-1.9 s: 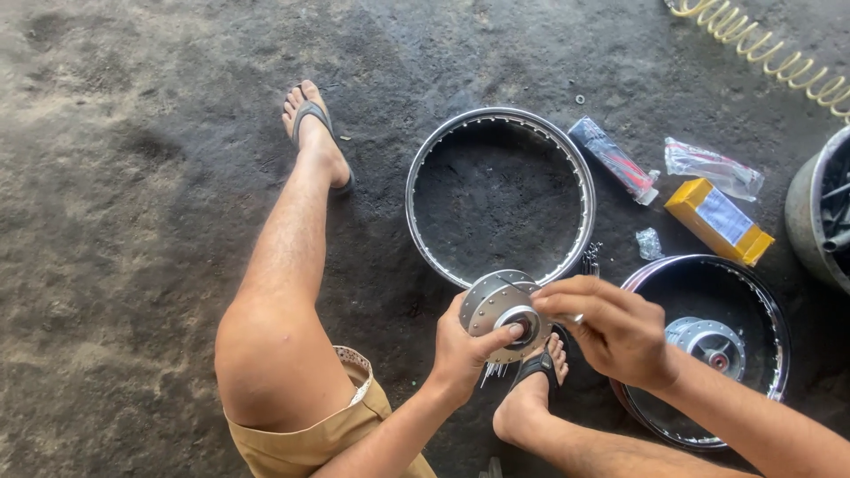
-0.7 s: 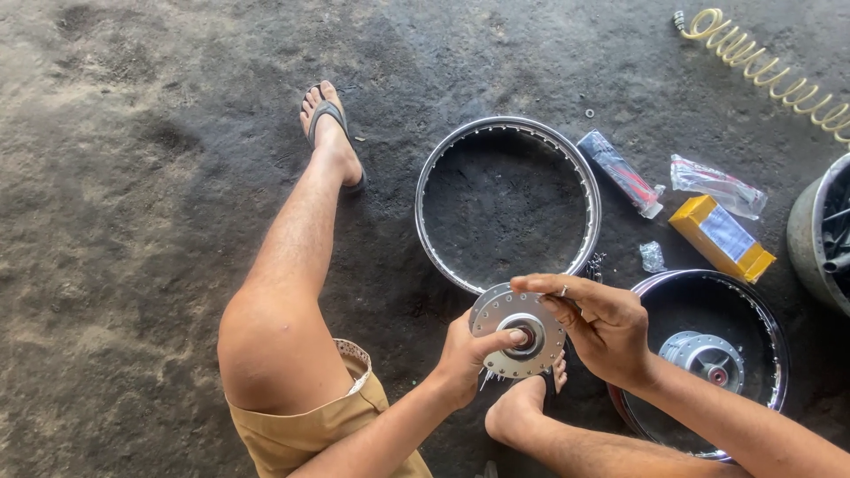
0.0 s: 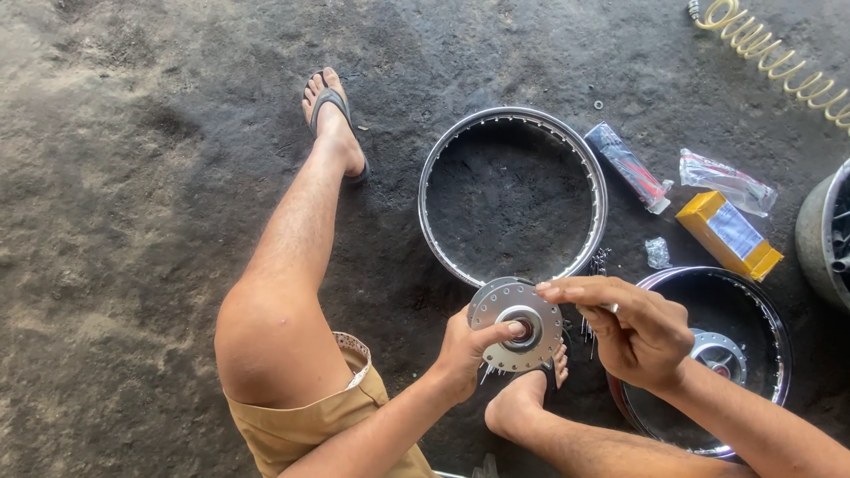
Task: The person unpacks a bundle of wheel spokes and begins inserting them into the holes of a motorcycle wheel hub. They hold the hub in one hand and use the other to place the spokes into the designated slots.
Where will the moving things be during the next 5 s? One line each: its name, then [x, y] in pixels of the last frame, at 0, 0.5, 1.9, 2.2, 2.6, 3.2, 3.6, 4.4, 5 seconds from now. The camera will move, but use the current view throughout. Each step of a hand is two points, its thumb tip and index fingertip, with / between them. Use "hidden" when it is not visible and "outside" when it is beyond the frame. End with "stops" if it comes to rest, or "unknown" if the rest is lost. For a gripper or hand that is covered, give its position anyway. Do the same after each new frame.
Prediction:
silver wheel hub: [515, 325] [510, 321] [486, 299] [499, 311] [501, 313] [501, 313] [500, 314] [505, 316] [498, 312]
bunch of metal spokes: hidden hidden [602, 309] [599, 301] [614, 298] [623, 310] [633, 314] [635, 306] [636, 300]
left hand: [514, 330]/[512, 307] [507, 323]/[508, 305] [491, 299]/[477, 289] [495, 318]/[492, 297] [497, 321]/[495, 302] [498, 319]/[496, 303] [495, 318]/[495, 304] [502, 323]/[497, 303] [495, 317]/[491, 303]
right hand: [582, 309]/[590, 297] [559, 330]/[552, 321] [610, 307]/[614, 308] [595, 301]/[608, 302] [609, 303]/[617, 308] [622, 301]/[620, 303] [643, 290]/[636, 293] [650, 277]/[638, 278] [649, 271]/[638, 276]

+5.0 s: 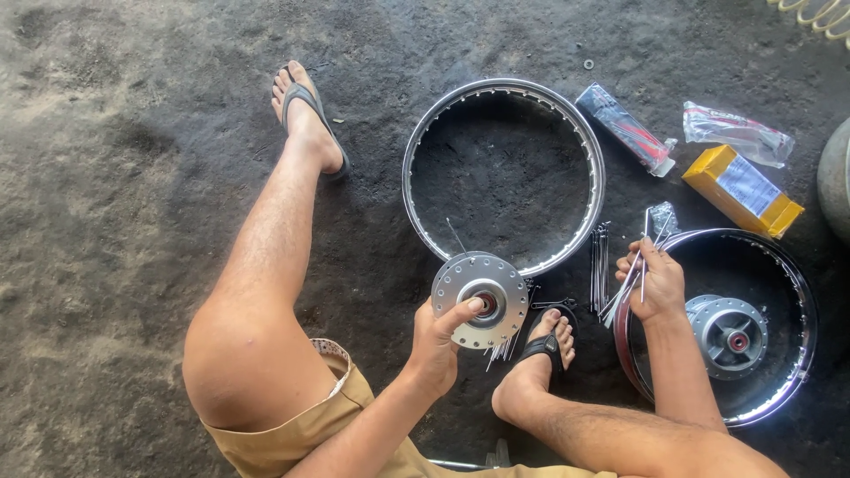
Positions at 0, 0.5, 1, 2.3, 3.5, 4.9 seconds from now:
silver wheel hub: [479, 300] [480, 300] [482, 302] [474, 294] [477, 298] [454, 280]
bunch of metal spokes: [635, 270] [714, 230] [635, 226] [509, 280] [498, 320] [542, 240]
left hand: [474, 307]/[474, 290] [474, 305]/[474, 288] [476, 307]/[477, 291] [468, 297]/[471, 282] [469, 301]/[474, 289] [450, 274]/[448, 269]
right hand: [647, 237]/[636, 243] [701, 226]/[682, 235] [615, 226]/[606, 227] [515, 282]/[493, 241] [485, 316]/[495, 318] [527, 239]/[514, 263]

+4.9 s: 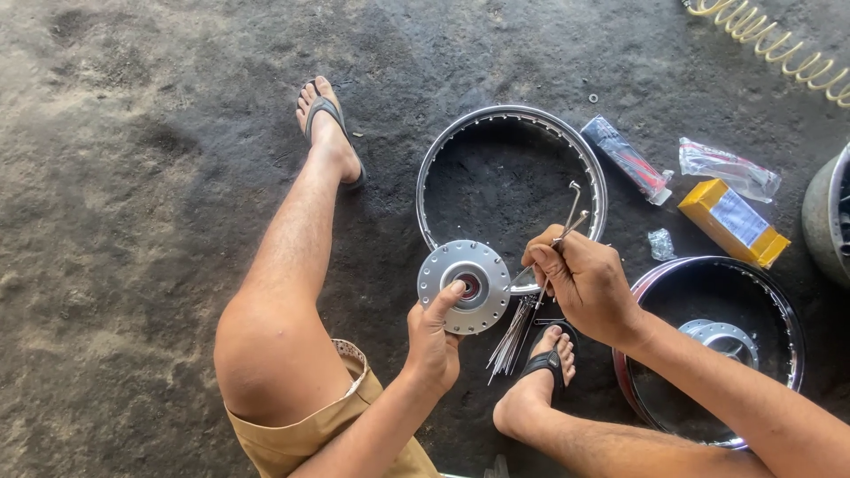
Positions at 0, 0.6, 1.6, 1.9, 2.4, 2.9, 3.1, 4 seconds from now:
silver wheel hub: [464, 287] [462, 286] [457, 281] [457, 280] [458, 281] [461, 282] [470, 288] [512, 328]
bunch of metal spokes: [555, 246] [506, 283] [541, 266] [530, 285] [493, 322] [507, 314] [528, 262] [547, 259]
left hand: [462, 279]/[457, 278] [460, 278]/[454, 276] [454, 273]/[450, 271] [452, 272]/[449, 270] [457, 273]/[451, 272] [460, 273]/[455, 274] [474, 282]/[464, 280] [522, 326]/[507, 314]
right hand: [541, 245]/[528, 267] [496, 284]/[505, 287] [520, 264]/[509, 285] [504, 282]/[498, 295] [482, 316]/[485, 316] [490, 326]/[486, 308] [528, 258]/[508, 268] [587, 208]/[561, 253]

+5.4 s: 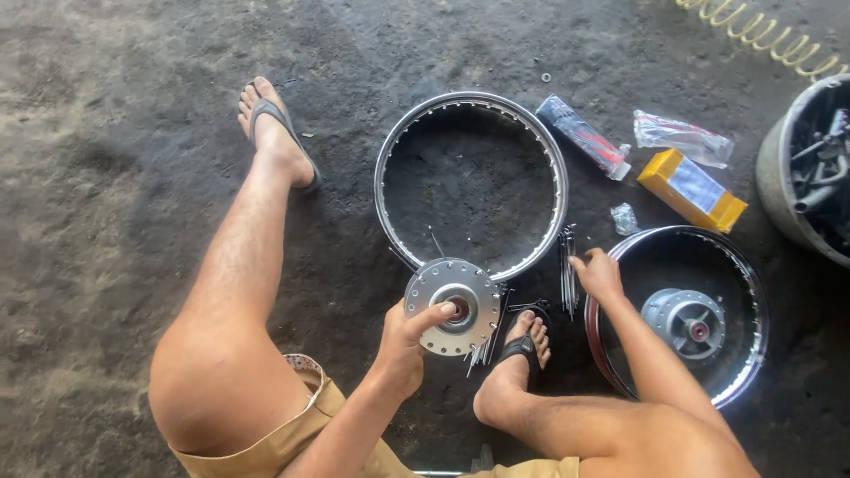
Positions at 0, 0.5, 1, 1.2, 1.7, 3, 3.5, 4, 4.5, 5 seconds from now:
silver wheel hub: [453, 307] [459, 301] [472, 311] [477, 320] [483, 325] [465, 304] [433, 280] [425, 277] [416, 275] [419, 273]
bunch of metal spokes: [571, 272] [576, 262] [643, 227] [644, 217] [538, 254] [513, 264] [522, 296] [501, 323] [439, 313] [473, 297]
left hand: [445, 310]/[448, 295] [461, 298]/[453, 294] [470, 315]/[451, 284] [477, 329]/[459, 288] [481, 333]/[460, 294] [463, 307]/[438, 287] [435, 286]/[414, 281] [421, 294]/[405, 274] [421, 279]/[397, 271] [423, 281]/[406, 269]
right hand: [573, 260]/[591, 257] [578, 263]/[585, 261] [636, 219]/[634, 222] [649, 186]/[639, 198] [520, 271]/[522, 259] [520, 274]/[497, 293] [507, 292]/[483, 311] [479, 325]/[468, 323] [440, 320]/[429, 311] [447, 306]/[438, 310]

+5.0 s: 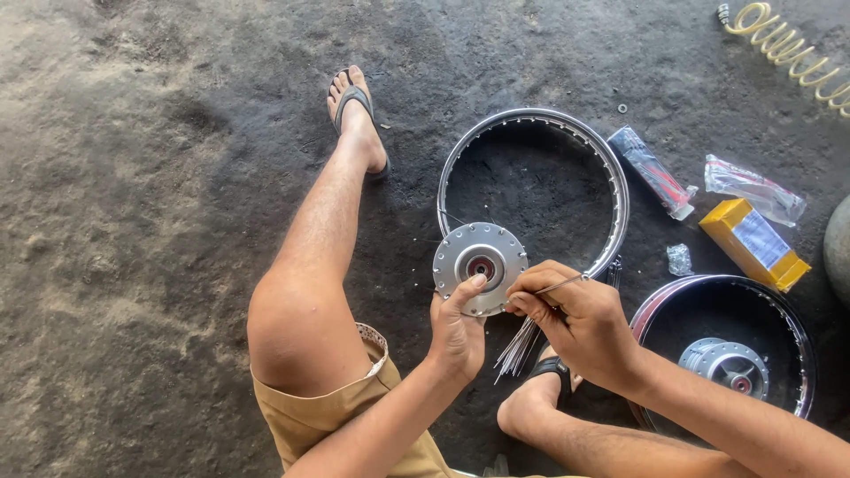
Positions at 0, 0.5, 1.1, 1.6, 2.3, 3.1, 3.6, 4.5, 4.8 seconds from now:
bunch of metal spokes: [547, 289] [493, 315] [488, 307] hidden hidden hidden hidden hidden hidden
bunch of metal spokes: hidden hidden hidden [534, 337] [537, 342] [579, 322] [676, 300] [540, 352] [519, 365]
right hand: [519, 295]/[509, 298] [498, 314]/[489, 311] [492, 315]/[482, 297] [580, 278]/[579, 281] [539, 327]/[538, 335] [568, 322]/[568, 314] [663, 303]/[671, 293] [533, 359]/[541, 346] [522, 371]/[514, 353]

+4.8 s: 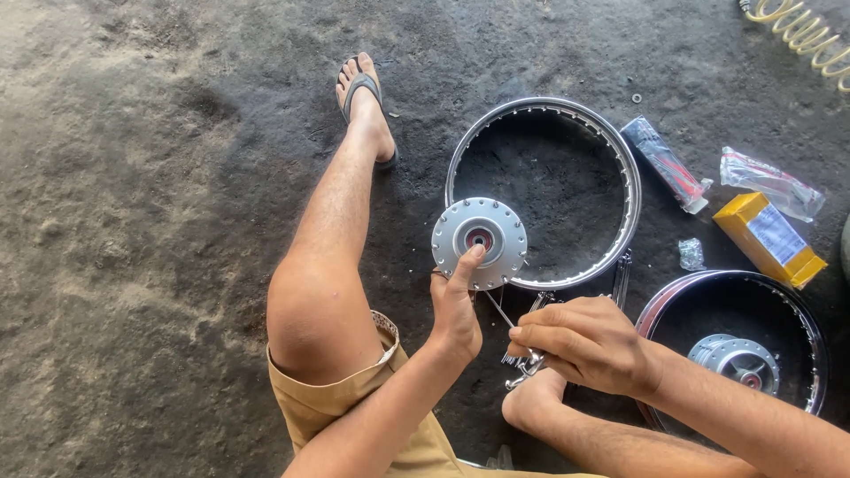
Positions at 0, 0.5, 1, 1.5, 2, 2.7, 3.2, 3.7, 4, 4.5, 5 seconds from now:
bunch of metal spokes: [522, 348] [520, 344] [507, 341] [505, 330] [506, 338] [553, 341] [542, 328] [531, 343] [541, 329] [531, 335] [530, 344]
left hand: [477, 254]/[477, 247] [473, 253]/[466, 246] [494, 243]/[469, 249] [494, 242]/[469, 250] [496, 242]/[470, 254] stops
right hand: [526, 356]/[517, 337] [528, 346]/[522, 335] [505, 331]/[500, 331] [511, 321]/[505, 317] [522, 318]/[494, 323] [551, 323]/[530, 329] [542, 308]/[522, 320] [533, 321]/[509, 324] [531, 312]/[515, 313] [525, 321]/[508, 325] [521, 326]/[502, 329]

